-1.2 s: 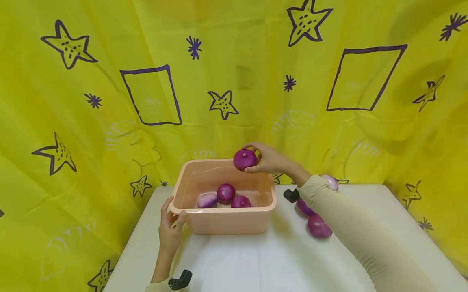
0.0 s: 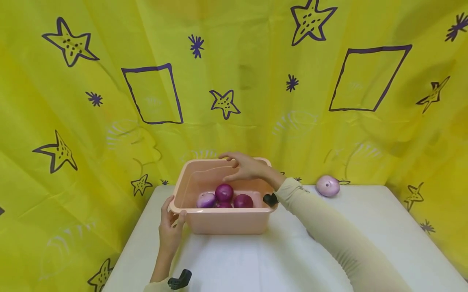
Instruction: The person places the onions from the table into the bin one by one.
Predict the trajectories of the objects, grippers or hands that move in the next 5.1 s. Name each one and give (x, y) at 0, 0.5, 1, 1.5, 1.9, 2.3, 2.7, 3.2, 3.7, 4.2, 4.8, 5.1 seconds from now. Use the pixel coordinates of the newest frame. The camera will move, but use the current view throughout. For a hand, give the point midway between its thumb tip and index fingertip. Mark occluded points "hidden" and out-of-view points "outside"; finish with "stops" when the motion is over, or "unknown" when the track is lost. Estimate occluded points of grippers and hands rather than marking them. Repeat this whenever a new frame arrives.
white and purple onion: (328, 186) (328, 186) (328, 186) (328, 186) (327, 185) (328, 187) (328, 187) (328, 185) (325, 172) (315, 167) (274, 160) (250, 161)
right hand: (225, 169) (249, 165) (292, 167) (315, 176) (329, 184) (329, 188) (329, 189) (329, 184) (328, 173) (317, 168) (276, 161) (252, 162)

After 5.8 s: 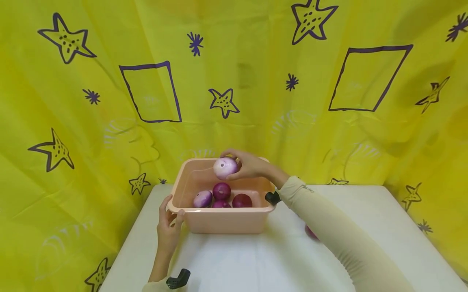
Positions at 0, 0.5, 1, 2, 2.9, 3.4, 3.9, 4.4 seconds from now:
white and purple onion: (226, 168) (241, 189) stops
large magenta red onion: (311, 233) (311, 233) (311, 233) (311, 233) (322, 227) (323, 227) (326, 210) (320, 179)
right hand: (226, 170) (225, 169) (234, 167) (308, 184) (324, 226) (324, 227) (327, 210) (322, 180)

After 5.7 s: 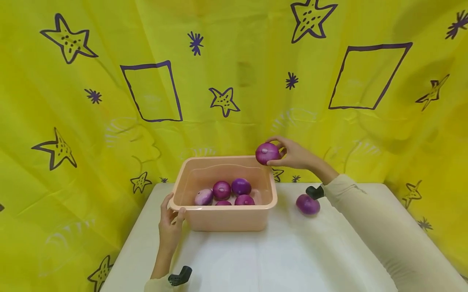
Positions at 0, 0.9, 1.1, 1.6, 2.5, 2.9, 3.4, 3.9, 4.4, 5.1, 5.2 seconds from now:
large magenta red onion: (268, 154) (225, 167) (224, 168) (233, 199) stops
right hand: (270, 155) (226, 168) (225, 170) (225, 165) (277, 159) (299, 166) (308, 187) (312, 202) (312, 205) (312, 201) (313, 199)

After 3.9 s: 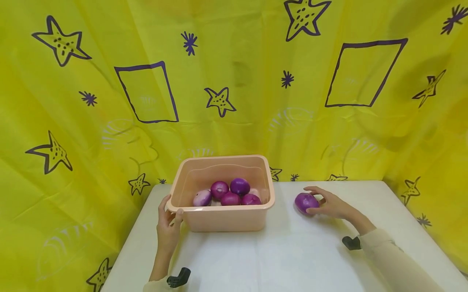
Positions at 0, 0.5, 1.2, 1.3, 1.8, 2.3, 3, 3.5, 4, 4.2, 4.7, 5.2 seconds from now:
violet onion: (306, 204) (307, 203) (306, 200) (307, 197) (307, 178) (305, 162) (277, 160) (244, 162) (217, 170) (214, 173) (213, 173) (209, 192)
right hand: (310, 201) (311, 203) (310, 200) (311, 197) (311, 178) (310, 164) (282, 161) (249, 161) (223, 171) (219, 173) (218, 173) (221, 170)

